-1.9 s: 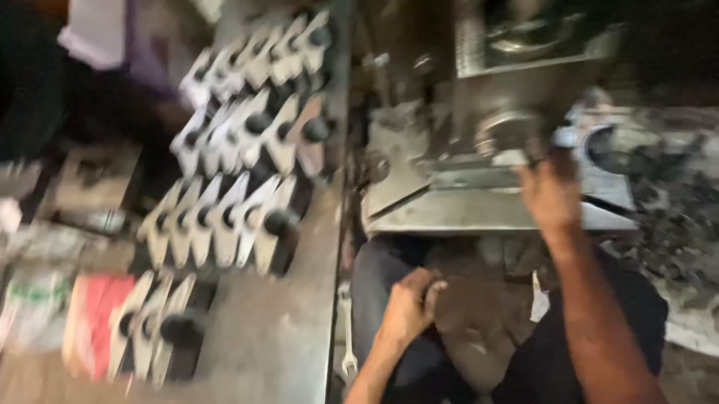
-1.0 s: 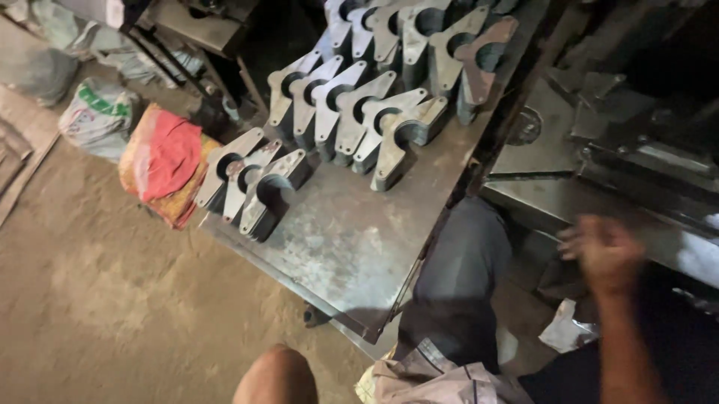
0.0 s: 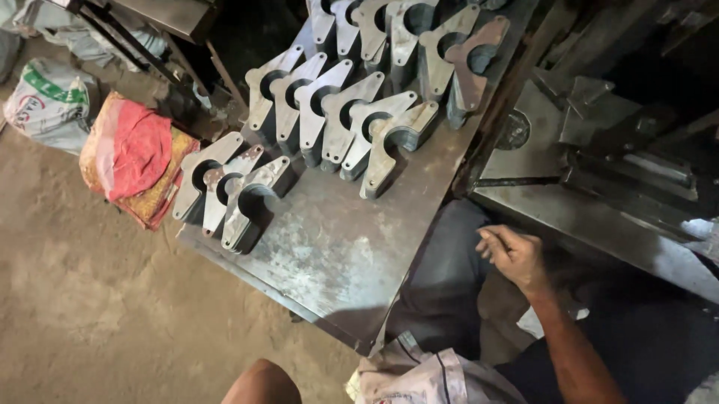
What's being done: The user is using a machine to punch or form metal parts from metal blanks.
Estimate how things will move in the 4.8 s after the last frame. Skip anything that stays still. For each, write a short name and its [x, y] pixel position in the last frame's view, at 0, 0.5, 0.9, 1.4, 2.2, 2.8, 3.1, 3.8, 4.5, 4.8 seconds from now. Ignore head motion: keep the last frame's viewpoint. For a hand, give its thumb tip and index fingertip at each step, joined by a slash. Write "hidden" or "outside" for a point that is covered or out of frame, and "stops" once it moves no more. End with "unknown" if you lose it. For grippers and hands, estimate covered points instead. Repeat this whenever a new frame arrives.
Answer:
stack of metal blanks: [249, 202] [249, 202] [250, 197] [296, 252] [342, 250] [487, 194] [507, 164] [510, 151] [522, 137] [515, 132]
left hand: [201, 368]/[180, 350] [215, 254]/[187, 252] [239, 232]/[217, 228] [284, 252]/[245, 239] [335, 248]/[319, 236] [481, 188]/[477, 165] [504, 157]/[504, 137] [504, 148]/[502, 127] [531, 125]/[529, 102] [508, 123]/[487, 120]
right hand: [483, 237]/[478, 233] [332, 265]/[323, 241] [253, 219]/[258, 206] [319, 274]/[323, 253] [362, 295]/[355, 284] [468, 240]/[466, 234] [498, 202]/[490, 196] [505, 192]/[497, 190] [521, 211]/[501, 203] [528, 257]/[505, 245]

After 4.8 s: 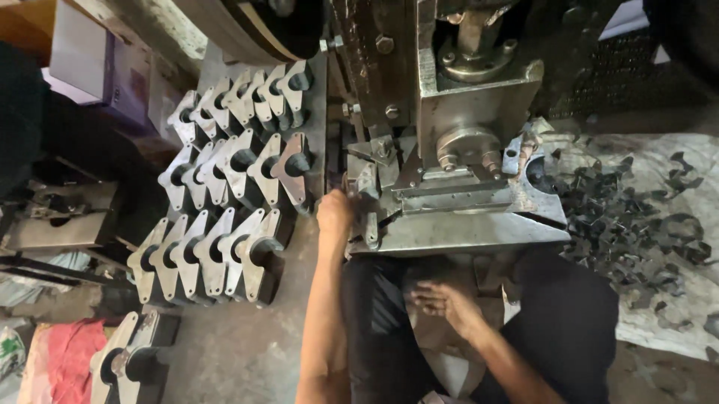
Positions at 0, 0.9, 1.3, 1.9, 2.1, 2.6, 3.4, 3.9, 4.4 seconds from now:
notched metal plate: hidden [433, 207] [433, 201] [434, 201] [443, 203] [445, 185] [480, 173] [480, 173] [477, 181]
notched metal plate: hidden hidden hidden hidden hidden hidden hidden [372, 189] [387, 207]
left hand: [358, 196]/[343, 202] [413, 208]/[424, 220] [424, 216]/[425, 224] [425, 223]/[424, 222] [431, 223]/[422, 204] [421, 196]/[426, 189] [438, 210]/[439, 205] [369, 193]/[349, 200] [384, 201]/[372, 204]
right hand: [438, 285]/[419, 286] [447, 214]/[444, 223] [444, 211]/[438, 218] [443, 207]/[437, 215] [460, 197]/[441, 207] [495, 199]/[476, 180] [472, 212]/[473, 202] [473, 208]/[476, 201] [489, 194]/[505, 178]

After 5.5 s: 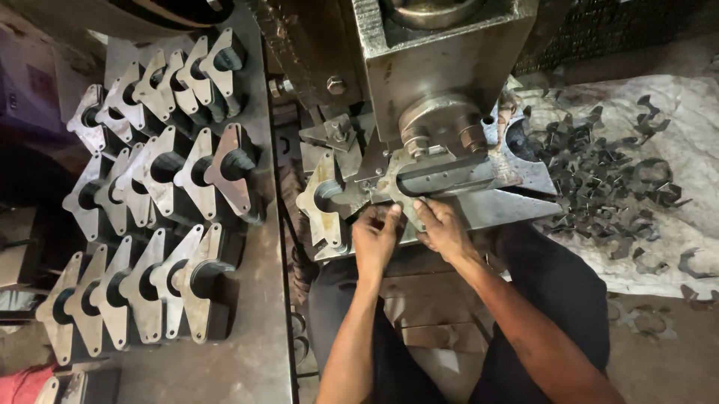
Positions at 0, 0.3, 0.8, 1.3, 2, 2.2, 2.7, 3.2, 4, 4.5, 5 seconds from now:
notched metal plate: [395, 189] [395, 188] [396, 189] [408, 184] [435, 158] [435, 158] [445, 173] [513, 137] hidden hidden hidden
notched metal plate: hidden hidden hidden hidden hidden hidden [322, 188] [395, 205] [393, 186] [405, 193] [399, 198]
left hand: [396, 204]/[395, 217] [395, 210]/[393, 219] [398, 215]/[393, 211] [389, 191]/[390, 172] [387, 213]/[390, 206] [327, 199]/[309, 193] [317, 195]/[307, 212] [389, 200]/[385, 214] [393, 218]/[387, 224] [396, 221]/[382, 205] [384, 195]/[387, 195]
right hand: [416, 204]/[409, 212] [415, 202]/[408, 212] [417, 194]/[410, 209] [461, 181]/[444, 172] [438, 199]/[430, 193] [444, 196]/[430, 192] [444, 190]/[466, 158] [537, 153]/[512, 159] [410, 201]/[404, 211] [434, 186]/[413, 209] [461, 191]/[436, 185]

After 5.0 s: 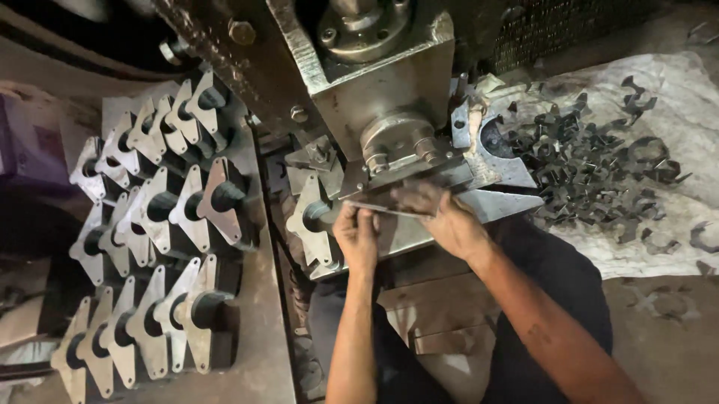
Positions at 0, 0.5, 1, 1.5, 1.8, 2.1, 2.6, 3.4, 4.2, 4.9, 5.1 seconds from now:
notched metal plate: [382, 209] [409, 172] [409, 172] [409, 179] [453, 175] hidden hidden hidden hidden hidden hidden
notched metal plate: hidden hidden hidden [305, 220] [354, 233] [376, 204] [379, 206] [377, 214] [396, 211] [414, 176] [414, 176]
left hand: [365, 207]/[368, 207] [385, 229]/[385, 230] [295, 223]/[267, 224] [297, 228]/[290, 243] [346, 240]/[346, 250] [374, 204]/[374, 216] [378, 220]/[375, 231] [376, 241]/[365, 228] [390, 218]/[398, 212] [417, 238]/[422, 239] [415, 240]/[420, 238]
right hand: [435, 196]/[412, 193] [423, 210]/[409, 206] [423, 208]/[409, 204] [433, 189]/[435, 168] [474, 168]/[469, 169] [420, 205]/[405, 219] [397, 212]/[391, 219] [401, 206]/[393, 215] [428, 240]/[420, 251] [411, 219]/[405, 216] [419, 216]/[409, 210]

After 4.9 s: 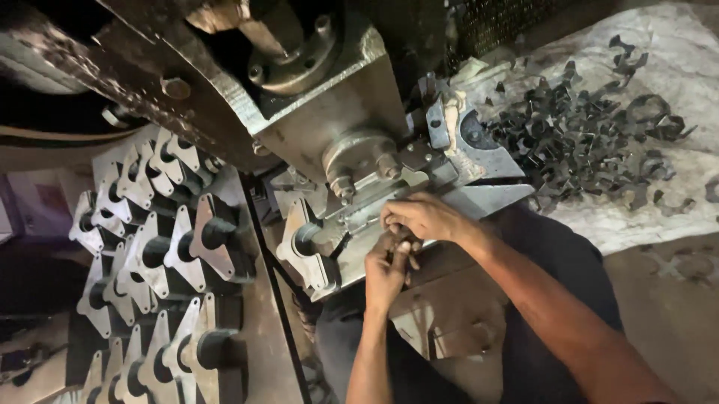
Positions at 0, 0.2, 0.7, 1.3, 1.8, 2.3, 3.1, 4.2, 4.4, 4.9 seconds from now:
notched metal plate: hidden hidden hidden [302, 251] [370, 228] [364, 217] [386, 216] [389, 182] [389, 182] [392, 188]
notched metal plate: hidden hidden hidden hidden hidden hidden hidden hidden [299, 238] [338, 256]
left hand: [405, 240]/[410, 240] [404, 242]/[409, 239] [311, 242]/[304, 243] [294, 254]/[287, 266] [362, 221]/[367, 233] [362, 228]/[365, 246] [380, 231]/[363, 209] [327, 244]/[320, 251] [289, 246]/[268, 251] [331, 259]/[328, 263]
right hand: [394, 223]/[387, 221] [402, 218]/[390, 215] [406, 215]/[389, 216] [423, 195]/[417, 177] [433, 198]/[418, 214] [386, 228]/[380, 231] [413, 204]/[407, 216] [416, 215]/[395, 213] [415, 214]/[392, 212] [425, 190]/[422, 181]

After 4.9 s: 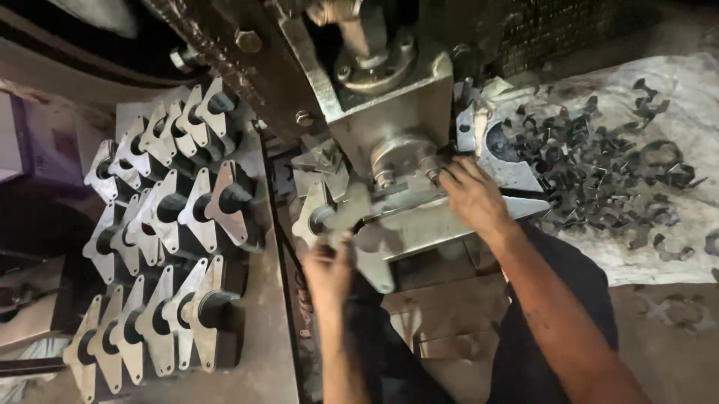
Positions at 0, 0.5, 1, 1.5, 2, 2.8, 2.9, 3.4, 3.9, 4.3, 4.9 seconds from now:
notched metal plate: [354, 233] [387, 206] [384, 200] [385, 202] [383, 203] [414, 170] [414, 170] [414, 183] [503, 129] hidden hidden
notched metal plate: hidden hidden hidden hidden hidden hidden hidden [310, 219] [386, 222] [383, 207] [380, 204]
left hand: [346, 234]/[342, 239] [378, 196]/[380, 208] [380, 225]/[377, 237] [392, 235]/[380, 229] [374, 207]/[373, 198] [364, 228]/[368, 223] [335, 223]/[334, 219] [308, 225]/[296, 248] [376, 219]/[379, 229] [373, 198]/[378, 213] [387, 238]/[378, 243]
right hand: [448, 183]/[447, 173] [428, 208]/[419, 226] [403, 218]/[396, 224] [413, 205]/[405, 225] [440, 190]/[421, 187] [437, 209]/[417, 203] [439, 209]/[417, 203] [427, 200]/[441, 170] [514, 152]/[492, 161] [399, 222]/[393, 228] [398, 217]/[393, 222]

